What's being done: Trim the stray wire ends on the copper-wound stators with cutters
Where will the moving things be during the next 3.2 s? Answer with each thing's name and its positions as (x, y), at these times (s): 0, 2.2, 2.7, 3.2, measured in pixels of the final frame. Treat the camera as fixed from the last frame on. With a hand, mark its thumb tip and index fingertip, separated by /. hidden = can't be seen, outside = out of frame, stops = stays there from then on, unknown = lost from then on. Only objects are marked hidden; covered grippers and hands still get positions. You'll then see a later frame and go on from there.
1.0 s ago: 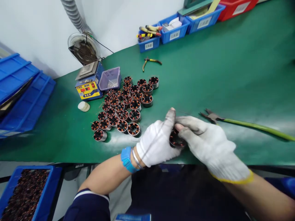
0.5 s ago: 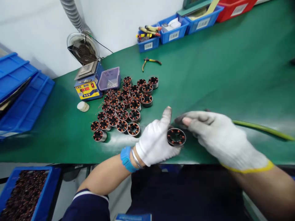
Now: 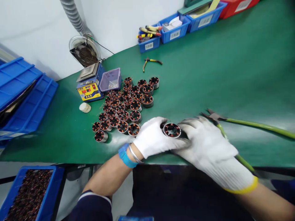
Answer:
copper-wound stator: (172, 131) (178, 133) (174, 135) (175, 136)
left hand: (184, 139)/(169, 123) (175, 119)/(154, 103) (178, 133)/(168, 105) (180, 128)/(177, 107)
right hand: (171, 140)/(175, 130) (171, 141)/(181, 127) unknown

